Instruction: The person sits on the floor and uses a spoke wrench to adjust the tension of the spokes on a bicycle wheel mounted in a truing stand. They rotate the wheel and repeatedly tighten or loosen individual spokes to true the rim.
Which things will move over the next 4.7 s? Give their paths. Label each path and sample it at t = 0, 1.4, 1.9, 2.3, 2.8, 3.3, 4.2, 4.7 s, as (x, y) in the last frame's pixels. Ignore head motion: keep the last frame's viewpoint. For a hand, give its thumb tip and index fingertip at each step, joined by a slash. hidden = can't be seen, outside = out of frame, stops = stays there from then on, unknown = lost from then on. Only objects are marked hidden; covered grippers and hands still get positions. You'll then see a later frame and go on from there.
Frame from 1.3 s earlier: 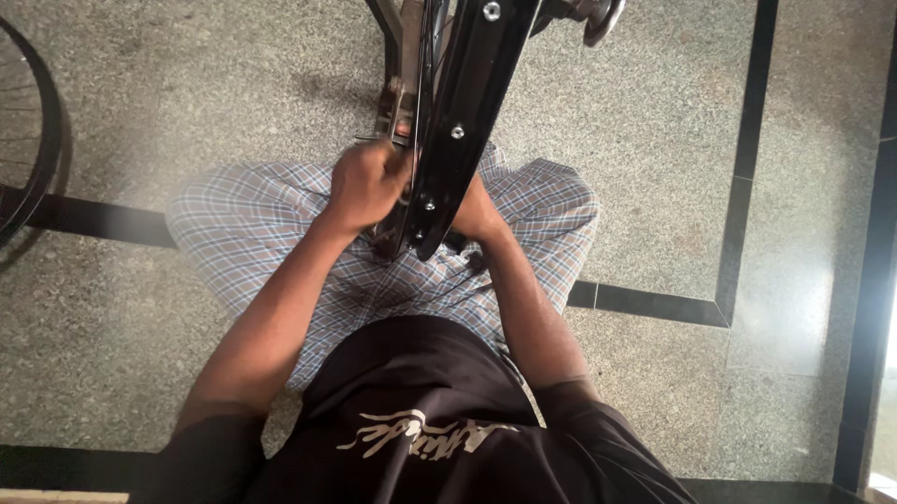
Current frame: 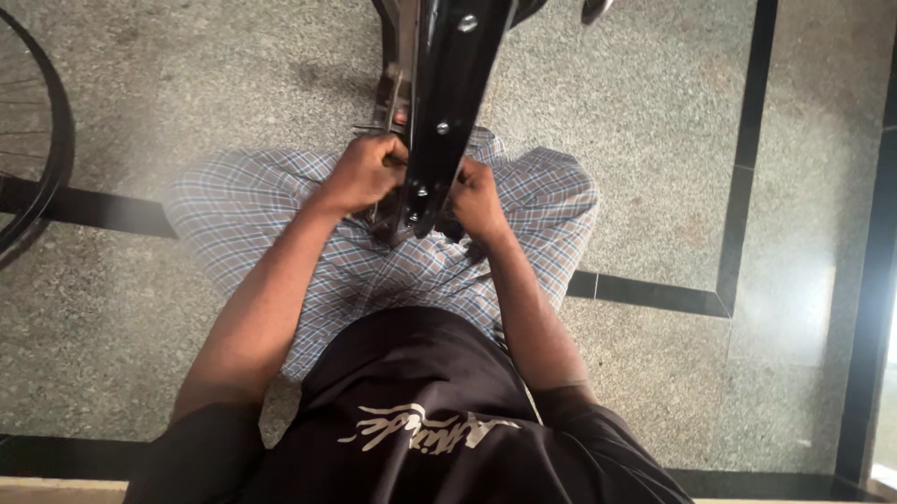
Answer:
black spoked bicycle wheel: (448, 91) outside outside outside outside outside outside outside
round silver spoke wrench: hidden hidden outside (484, 101) (489, 132) hidden hidden hidden
left hand: (411, 172)/(408, 167) (359, 164)/(357, 47) (423, 181)/(411, 125) (425, 176)/(402, 96) (422, 195)/(398, 122) (416, 200)/(370, 104) (406, 226)/(375, 101) (403, 178)/(395, 43)
right hand: (438, 174)/(432, 172) (378, 105)/(471, 114) outside (478, 130)/(478, 87) (478, 154)/(452, 106) (455, 77)/(404, 78) (431, 57)/(367, 73) (410, 196)/(411, 140)

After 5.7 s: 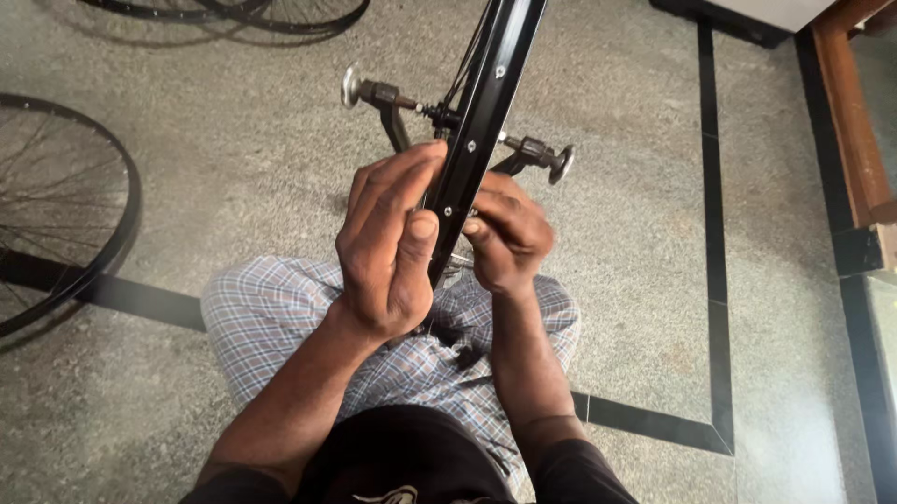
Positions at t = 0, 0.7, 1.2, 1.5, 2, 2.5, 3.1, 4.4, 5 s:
left hand: (424, 216)/(437, 159) (426, 222)/(438, 175) (447, 217)/(436, 163) (445, 223)/(431, 169) (443, 221)/(427, 161) (450, 219)/(443, 171) (454, 224)/(431, 169) (462, 233)/(443, 168) (454, 229)/(438, 172)
right hand: (460, 221)/(457, 196) (477, 220)/(459, 192) (484, 203)/(468, 191) (459, 242)/(458, 216) (469, 208)/(453, 199) (482, 167)/(480, 147) (482, 192)/(483, 160) (469, 192)/(478, 161) (478, 189)/(473, 155)

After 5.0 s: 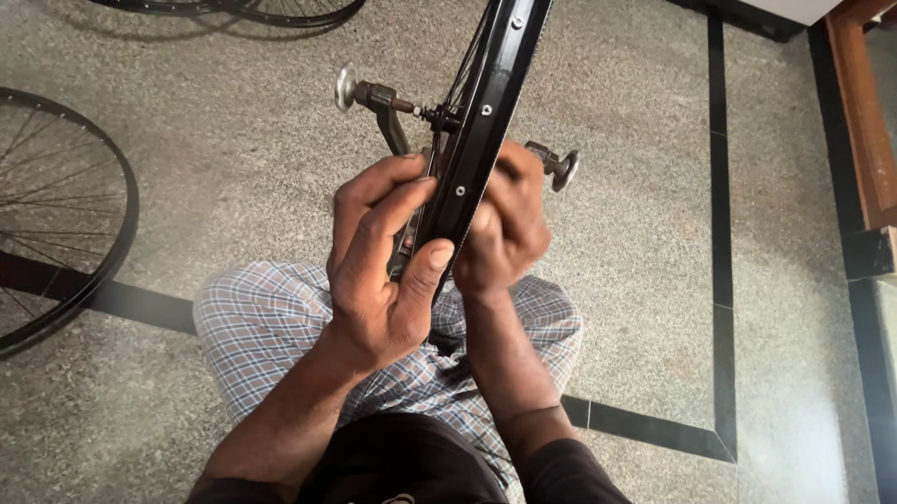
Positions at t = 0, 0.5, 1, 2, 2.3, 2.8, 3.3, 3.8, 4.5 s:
black spoked bicycle wheel: (476, 134) (480, 135) (450, 208) (431, 199) stops
round silver spoke wrench: hidden hidden (523, 209) (471, 256) (467, 258) (461, 257) (453, 268) hidden hidden
left hand: (446, 244)/(429, 182) (445, 238)/(432, 166) (461, 181)/(461, 149) (390, 251)/(391, 256) (393, 255)/(392, 260) (393, 255)/(394, 260) (393, 255)/(390, 260) (393, 257)/(388, 260) (397, 250)/(394, 255)
right hand: (473, 199)/(468, 162) (483, 191)/(462, 179) (552, 202)/(537, 195) (486, 248)/(481, 248) (482, 249)/(477, 250) (474, 249)/(470, 246) (462, 263)/(461, 254) (405, 324)/(408, 312) (409, 312)/(411, 308)

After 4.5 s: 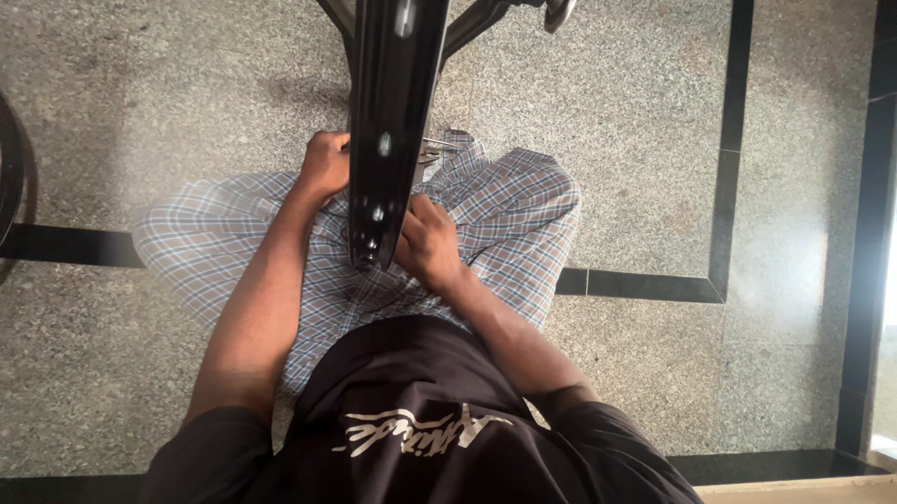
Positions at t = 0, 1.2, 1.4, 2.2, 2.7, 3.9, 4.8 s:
black spoked bicycle wheel: (392, 98) (392, 98) (335, 87) hidden outside outside outside
round silver spoke wrench: hidden (434, 186) (386, 186) hidden hidden (451, 83) outside
left hand: (370, 149)/(368, 155) (359, 191)/(363, 182) (304, 218)/(337, 200) (264, 219)/(255, 78) (302, 203)/(290, 76) (348, 185)/(343, 107) (377, 195)/(345, 128)
right hand: (391, 231)/(392, 227) (434, 201)/(439, 188) (396, 207)/(397, 193) (386, 154)/(365, 65) (320, 133)/(402, 144) (438, 97)/(442, 66) outside

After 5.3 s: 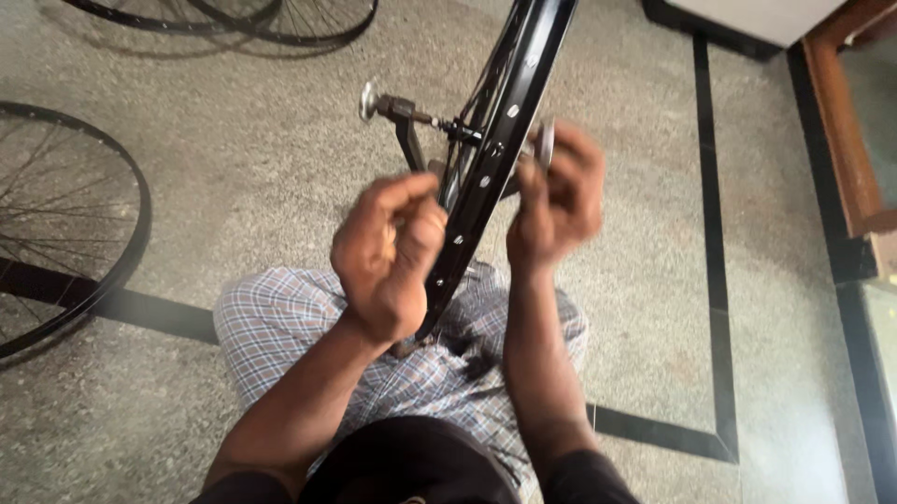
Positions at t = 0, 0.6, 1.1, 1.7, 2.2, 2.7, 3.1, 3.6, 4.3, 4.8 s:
round silver spoke wrench: (544, 144) (500, 194) (499, 208) (497, 225) hidden hidden hidden (482, 230) hidden hidden
left hand: (431, 229)/(435, 195) (438, 256)/(441, 216) (451, 256)/(445, 220) (440, 244)/(433, 207) (445, 257)/(436, 221) (452, 258)/(437, 224) (446, 260)/(434, 221) (448, 234)/(444, 196) (441, 252)/(425, 209) (437, 258)/(421, 216)
right hand: (520, 165)/(529, 152) (491, 200)/(468, 168) (440, 191)/(494, 199) (482, 208)/(491, 193) (474, 227)/(459, 187) (435, 222)/(478, 231) (435, 207)/(468, 181) (471, 238)/(475, 211) (488, 227)/(454, 211) (460, 208)/(439, 216)

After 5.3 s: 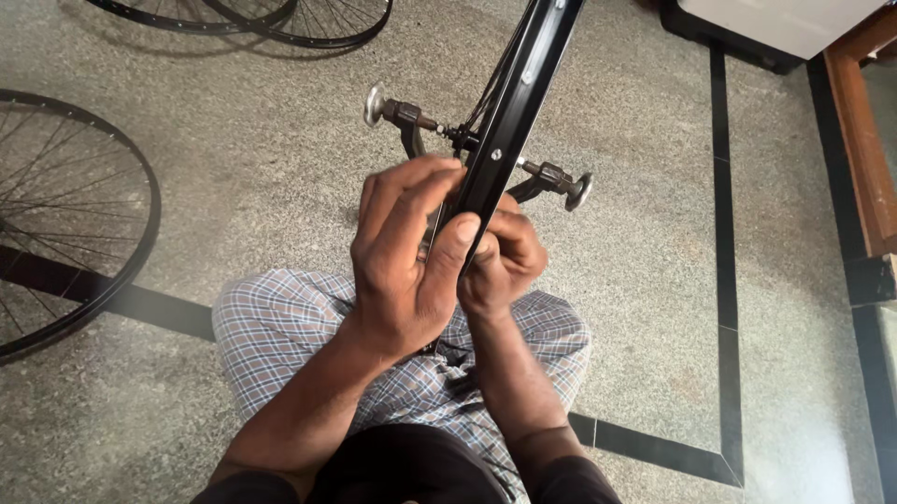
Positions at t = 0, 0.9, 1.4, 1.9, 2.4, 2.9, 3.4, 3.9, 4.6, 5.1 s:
black spoked bicycle wheel: (499, 146) (483, 144) (504, 133) (475, 178) (457, 208) stops
round silver spoke wrench: hidden hidden (515, 205) (490, 275) (473, 279) (469, 285) (462, 284) (462, 279) (456, 281) hidden
left hand: (471, 219)/(458, 173) (420, 209)/(426, 164) (472, 222)/(465, 159) unknown
right hand: (481, 243)/(475, 216) (455, 170)/(435, 181) (537, 216)/(510, 212) (513, 269)/(497, 275) (486, 271)/(476, 278) (483, 277)/(476, 281) (467, 284)/(468, 274) (449, 281)/(461, 274) (447, 277)/(453, 267) (445, 274)/(451, 267)

